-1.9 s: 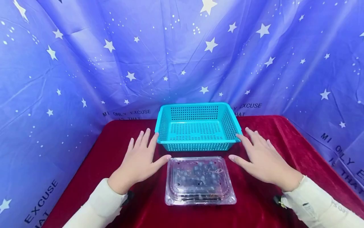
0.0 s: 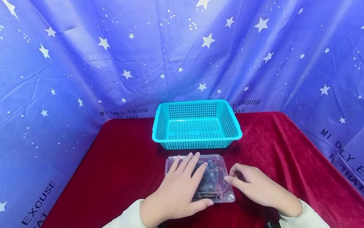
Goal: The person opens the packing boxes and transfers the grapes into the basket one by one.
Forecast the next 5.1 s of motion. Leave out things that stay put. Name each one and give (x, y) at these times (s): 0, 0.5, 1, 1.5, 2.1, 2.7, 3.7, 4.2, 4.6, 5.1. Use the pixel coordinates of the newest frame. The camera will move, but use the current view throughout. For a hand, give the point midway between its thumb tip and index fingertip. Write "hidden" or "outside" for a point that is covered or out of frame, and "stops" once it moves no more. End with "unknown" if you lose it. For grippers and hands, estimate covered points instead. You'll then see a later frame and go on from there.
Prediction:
clear plastic clamshell box: (199, 179) (198, 178) (198, 178) (198, 178) (198, 178) (198, 179) (198, 178) (194, 176) stops
left hand: (214, 183) (222, 187) (231, 195) (230, 193) (230, 193) (230, 193) (229, 198) (219, 198) (212, 195) (214, 194)
right hand: (233, 179) (236, 182) (241, 194) (243, 201) (242, 202) (242, 203) (240, 202) (235, 203) (236, 200) (237, 200)

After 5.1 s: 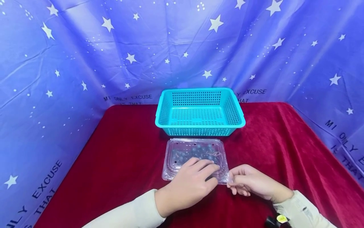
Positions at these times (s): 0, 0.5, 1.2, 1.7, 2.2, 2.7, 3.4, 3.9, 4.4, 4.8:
left hand: (217, 180) (211, 179) (199, 179) (192, 177) (187, 171) (182, 170) (181, 171) (184, 169) stops

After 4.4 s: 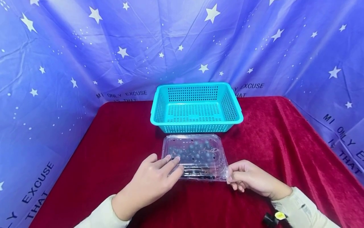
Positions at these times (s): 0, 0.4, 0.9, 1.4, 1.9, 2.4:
left hand: (181, 167) (181, 166) (182, 167) (181, 168) (181, 167) (179, 154)

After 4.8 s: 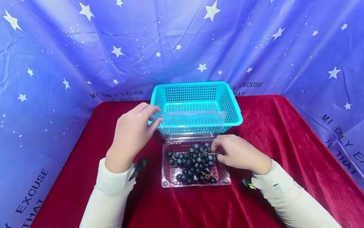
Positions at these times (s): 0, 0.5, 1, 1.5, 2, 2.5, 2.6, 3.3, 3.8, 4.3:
large bunch of dark grapes: (194, 156) (194, 156) (193, 156) (193, 156) (193, 156) (194, 156) (194, 156) (196, 157) (198, 155) (204, 152)
right hand: (221, 154) (219, 156) (220, 155) (219, 154) (218, 154) (218, 152) (217, 152) (217, 151) (219, 148) (222, 146)

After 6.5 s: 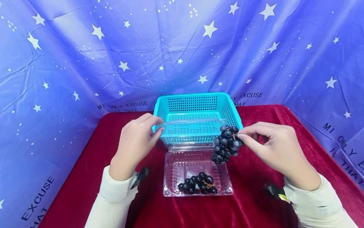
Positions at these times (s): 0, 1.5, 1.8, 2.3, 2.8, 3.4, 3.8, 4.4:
large bunch of dark grapes: (227, 144) (240, 133) (241, 131) (240, 125) (239, 119) (239, 113) (237, 110) (232, 112)
right hand: (245, 138) (262, 123) (262, 121) (260, 114) (259, 106) (257, 96) (255, 92) (248, 95)

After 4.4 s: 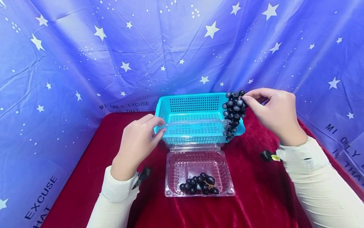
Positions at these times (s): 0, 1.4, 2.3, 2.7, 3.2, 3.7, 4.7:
large bunch of dark grapes: (234, 113) (232, 107) (224, 109) (222, 110) (219, 113) (216, 116) (214, 121)
right hand: (250, 96) (248, 89) (240, 94) (237, 96) (232, 101) (228, 107) (227, 115)

